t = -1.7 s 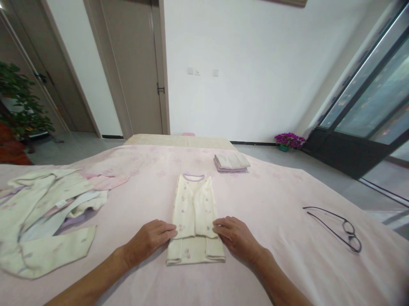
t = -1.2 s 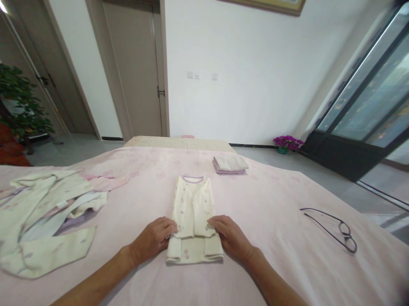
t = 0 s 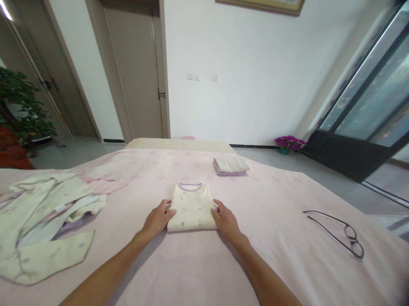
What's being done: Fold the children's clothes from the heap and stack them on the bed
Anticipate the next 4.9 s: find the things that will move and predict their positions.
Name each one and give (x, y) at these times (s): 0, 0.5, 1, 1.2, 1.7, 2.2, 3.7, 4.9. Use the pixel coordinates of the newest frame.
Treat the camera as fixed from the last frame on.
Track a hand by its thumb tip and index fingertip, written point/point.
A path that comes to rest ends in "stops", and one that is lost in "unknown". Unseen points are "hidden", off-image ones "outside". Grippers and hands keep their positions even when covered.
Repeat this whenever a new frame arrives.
left hand: (173, 210)/(171, 203) (191, 226)/(190, 209) (187, 220)/(184, 207) (185, 219)/(182, 206) (183, 217)/(179, 205) (177, 214)/(172, 203) (174, 214)/(171, 205) (174, 198)/(175, 206)
right hand: (215, 210)/(214, 201) (201, 221)/(200, 205) (203, 219)/(204, 204) (203, 219)/(204, 204) (204, 220)/(205, 205) (205, 220)/(206, 205) (223, 210)/(219, 202) (214, 202)/(211, 199)

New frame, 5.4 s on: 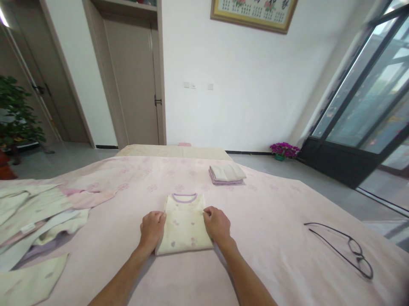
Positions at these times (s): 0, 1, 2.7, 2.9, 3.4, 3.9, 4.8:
cream patterned child's shirt with purple collar: (185, 224) (185, 224) (187, 211) (186, 207) stops
left hand: (163, 214)/(165, 218) (159, 228)/(170, 223) (167, 215)/(167, 213) (166, 211)/(163, 204) (187, 203)/(188, 194) (174, 206)/(173, 197) (169, 210)/(165, 211)
right hand: (207, 214)/(205, 212) (212, 228)/(203, 218) unknown

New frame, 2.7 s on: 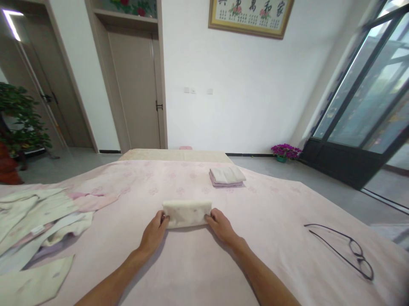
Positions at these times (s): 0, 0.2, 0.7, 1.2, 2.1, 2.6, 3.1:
left hand: (168, 217)/(168, 215) (167, 213)/(164, 206) (187, 206)/(188, 197) (175, 209)/(174, 200) (170, 213)/(166, 213) (171, 211)/(168, 203) (175, 211)/(178, 207)

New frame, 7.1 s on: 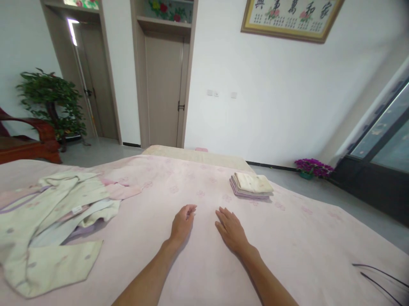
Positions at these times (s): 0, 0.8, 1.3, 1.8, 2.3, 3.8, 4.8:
cream patterned child's shirt with purple collar: (50, 208) (49, 212) (71, 207) (171, 226) (173, 230) (222, 256) (209, 246)
left hand: (193, 214)/(197, 208) (67, 190)/(52, 189) (124, 178)/(128, 171) (159, 231)/(161, 220) (163, 249)/(165, 250) (171, 175)/(164, 183) (198, 212)/(196, 201)
right hand: (218, 223)/(217, 213) (222, 221)/(219, 214) (223, 221)/(220, 215) (230, 218)/(228, 207) (216, 227)/(213, 211) (266, 187)/(265, 194) (252, 214)/(255, 216)

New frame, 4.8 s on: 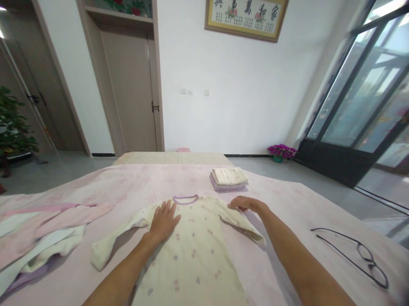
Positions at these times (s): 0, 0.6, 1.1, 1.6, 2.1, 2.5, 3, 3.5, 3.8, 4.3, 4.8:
right hand: (229, 207)/(233, 207) (249, 207)/(251, 207) (216, 204)/(214, 198) (203, 205)/(203, 196) (255, 209)/(263, 206) (259, 209)/(262, 212) (265, 212)/(268, 209) (225, 220)/(229, 208) (239, 218)/(239, 210) (243, 218)/(234, 213) (234, 215)/(232, 210)

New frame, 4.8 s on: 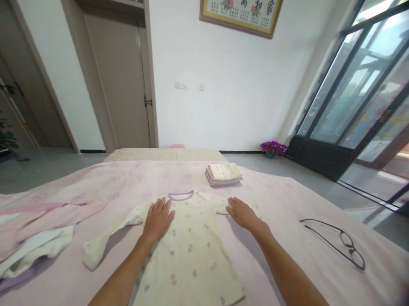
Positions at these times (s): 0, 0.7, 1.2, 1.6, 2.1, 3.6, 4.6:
heap of pink and white children's clothes: (32, 233) (32, 233) (32, 233) outside outside stops
left hand: (172, 211)/(170, 201) (173, 212)/(170, 201) (130, 201)/(135, 195) (54, 220)/(63, 216) unknown
right hand: (229, 209)/(227, 204) (219, 209)/(217, 200) (212, 214)/(212, 204) (212, 214)/(212, 204) (212, 214)/(212, 204) (212, 214)/(213, 204) (221, 211)/(225, 202)

